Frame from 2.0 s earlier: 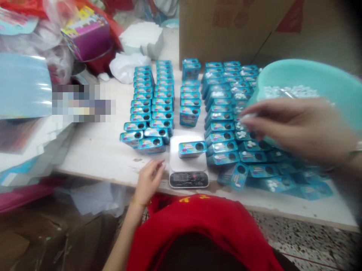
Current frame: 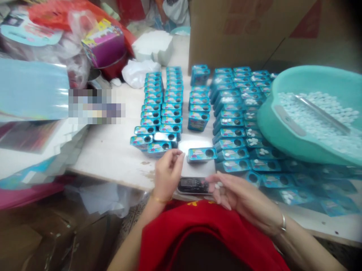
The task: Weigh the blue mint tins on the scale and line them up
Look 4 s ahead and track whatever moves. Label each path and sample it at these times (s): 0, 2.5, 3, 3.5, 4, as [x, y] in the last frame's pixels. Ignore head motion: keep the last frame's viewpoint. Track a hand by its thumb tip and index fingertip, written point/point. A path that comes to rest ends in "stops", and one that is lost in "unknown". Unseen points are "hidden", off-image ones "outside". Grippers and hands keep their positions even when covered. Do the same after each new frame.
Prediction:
blue mint tin: [200, 77] [208, 52] [206, 149] [198, 152] [198, 152]
left hand: [185, 156]/[184, 156] [206, 51]/[206, 49] [209, 157]/[216, 145] [165, 169]/[164, 164] [164, 172]/[164, 169]

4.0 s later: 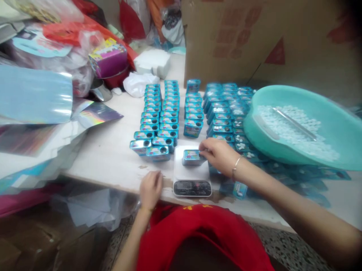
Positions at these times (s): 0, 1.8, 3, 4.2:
right hand: [202, 152]/[201, 153] [287, 108]/[288, 110] [205, 149]/[207, 152] [201, 149]/[203, 153]

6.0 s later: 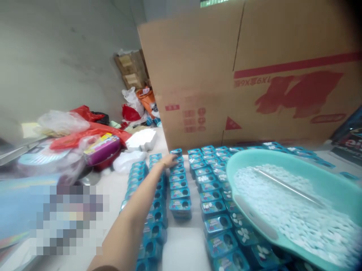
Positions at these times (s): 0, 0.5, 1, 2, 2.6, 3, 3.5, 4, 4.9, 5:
blue mint tin: [176, 153] [176, 150] [183, 234] outside stops
left hand: [177, 161]/[177, 156] [176, 151]/[174, 148] [178, 244]/[177, 224] outside outside outside outside outside stops

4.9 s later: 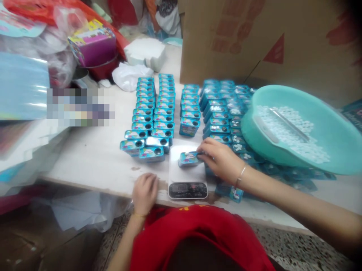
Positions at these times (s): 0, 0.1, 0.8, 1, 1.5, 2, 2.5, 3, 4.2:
blue mint tin: [189, 159] [189, 159] [189, 159] [189, 159] [191, 157] [196, 159] [196, 159] [198, 161] [193, 160]
left hand: [157, 180]/[157, 177] [157, 180]/[157, 177] [157, 181]/[157, 176] [163, 179]/[164, 169] [194, 168]/[197, 156] [217, 186]/[217, 182] [213, 192]/[212, 193] [215, 172]/[212, 169] [156, 182]/[158, 181]
right hand: [201, 154]/[196, 156] [202, 152]/[198, 155] [216, 151]/[213, 153] [263, 165]/[253, 163] [271, 220]/[264, 215] [261, 217]/[251, 215] [254, 224]/[246, 221] [265, 229]/[245, 220] [218, 153]/[215, 150]

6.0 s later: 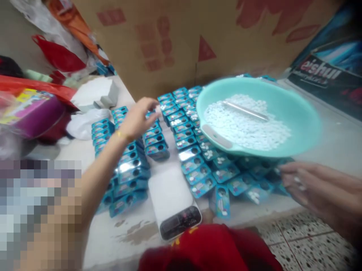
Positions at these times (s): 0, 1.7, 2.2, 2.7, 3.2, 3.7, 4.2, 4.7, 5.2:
blue mint tin: [150, 114] [144, 102] stops
row of blue mint tins: [155, 141] [154, 139] [152, 130] stops
left hand: [163, 117]/[161, 111] [158, 157]/[165, 135] [156, 144]/[160, 122] [149, 213]/[147, 189] [176, 227]/[170, 207] [159, 231]/[157, 217] [156, 233]/[155, 220] [125, 241]/[121, 230] [141, 233]/[135, 220]

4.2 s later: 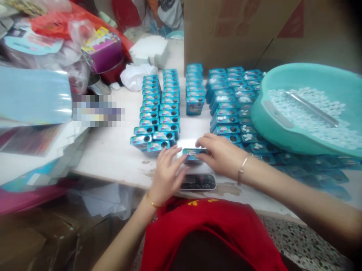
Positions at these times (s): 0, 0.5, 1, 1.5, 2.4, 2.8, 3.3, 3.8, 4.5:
blue mint tin: [193, 154] [193, 154] [193, 154] [200, 155] [205, 149] [196, 118] [203, 100] [199, 109] [199, 109]
blue mint tin: [231, 159] [231, 159] [231, 159] [231, 159] [231, 159] [231, 159] [231, 159] [240, 161] [203, 154]
left hand: [186, 168]/[189, 158] [165, 160]/[166, 151] [177, 161]/[177, 149] [196, 162]/[198, 150] [200, 157]/[210, 151] [199, 122]/[194, 111] [212, 112]/[214, 104] [244, 167]/[243, 168] [208, 159]/[210, 148]
right hand: [197, 154]/[196, 150] [295, 130]/[290, 125] [301, 121]/[302, 120] unknown

